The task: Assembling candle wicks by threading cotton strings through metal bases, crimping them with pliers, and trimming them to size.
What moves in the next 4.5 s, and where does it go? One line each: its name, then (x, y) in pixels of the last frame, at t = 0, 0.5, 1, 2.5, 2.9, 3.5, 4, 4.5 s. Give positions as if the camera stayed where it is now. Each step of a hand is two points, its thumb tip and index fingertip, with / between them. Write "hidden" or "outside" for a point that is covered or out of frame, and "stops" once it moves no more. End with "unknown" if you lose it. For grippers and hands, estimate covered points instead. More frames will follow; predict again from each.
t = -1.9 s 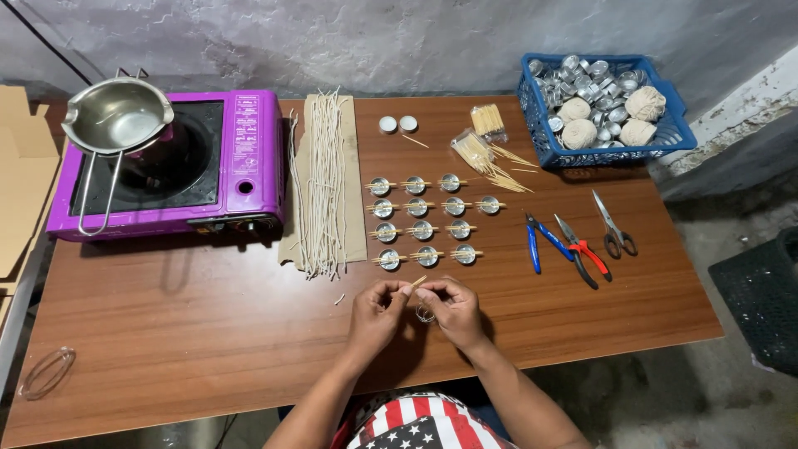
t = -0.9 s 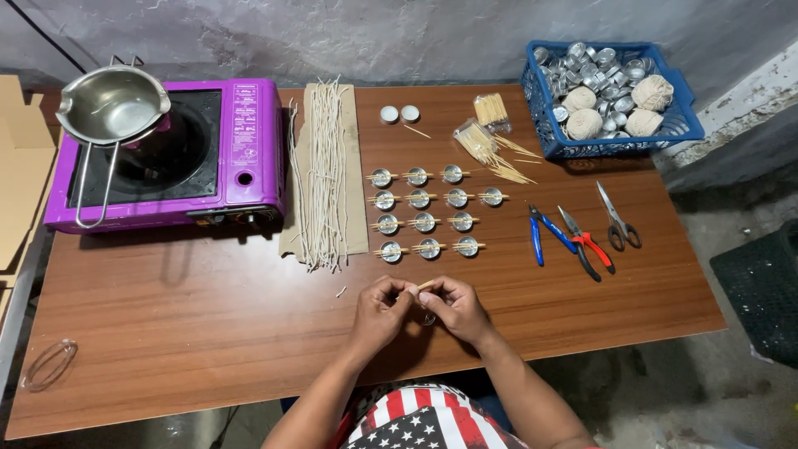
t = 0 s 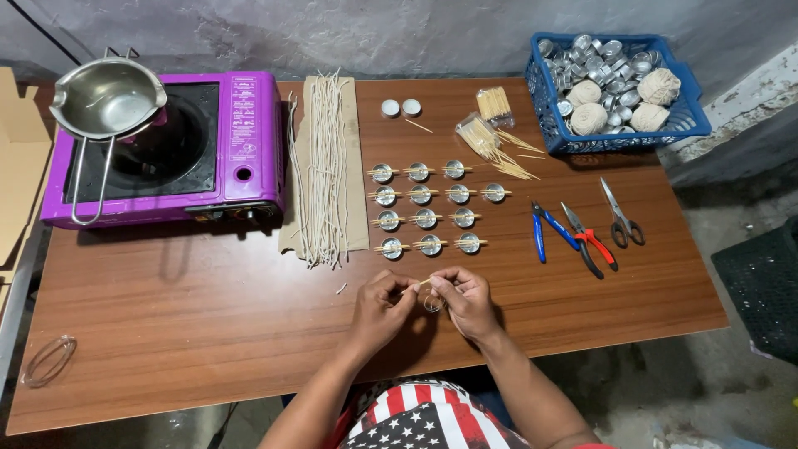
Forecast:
small bundle of wooden toothpicks: (420, 284) (419, 280) (423, 286) (413, 295) (415, 284) (425, 306) (416, 296) (412, 276)
left hand: (418, 288)/(417, 285) (416, 286)/(416, 285) (420, 290)/(418, 289) (412, 295)/(411, 296) (418, 288)/(421, 285) (418, 312)/(419, 309) (415, 298)/(412, 302) (418, 282)/(420, 281)
right hand: (432, 280)/(431, 275) (434, 289)/(434, 283) (422, 299)/(423, 291) (415, 297)/(425, 297) (419, 294)/(418, 291) (429, 301)/(425, 304) (420, 292)/(426, 292) (416, 285)/(415, 282)

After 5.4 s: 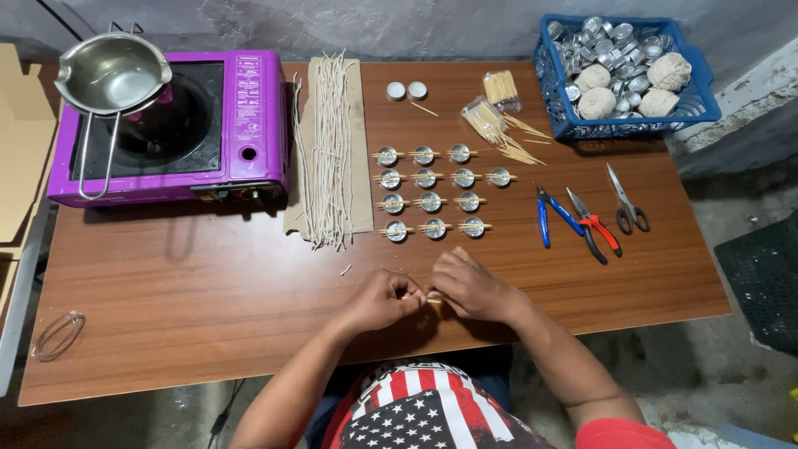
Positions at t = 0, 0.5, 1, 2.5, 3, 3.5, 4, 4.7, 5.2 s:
small bundle of wooden toothpicks: (430, 299) (416, 272) (423, 269) (422, 273) (421, 278) (422, 279) stops
left hand: (425, 301)/(423, 305) (415, 270)/(417, 270) (423, 270)/(424, 268) (417, 276)/(419, 274) (416, 280)/(422, 279) (423, 287)/(428, 284) (418, 282)/(421, 282) stops
right hand: (427, 294)/(435, 289) (419, 273)/(421, 272) (427, 277)/(427, 276) (431, 275)/(431, 274) (430, 277)/(427, 279) (430, 279)/(425, 278) (427, 281)/(423, 279) stops

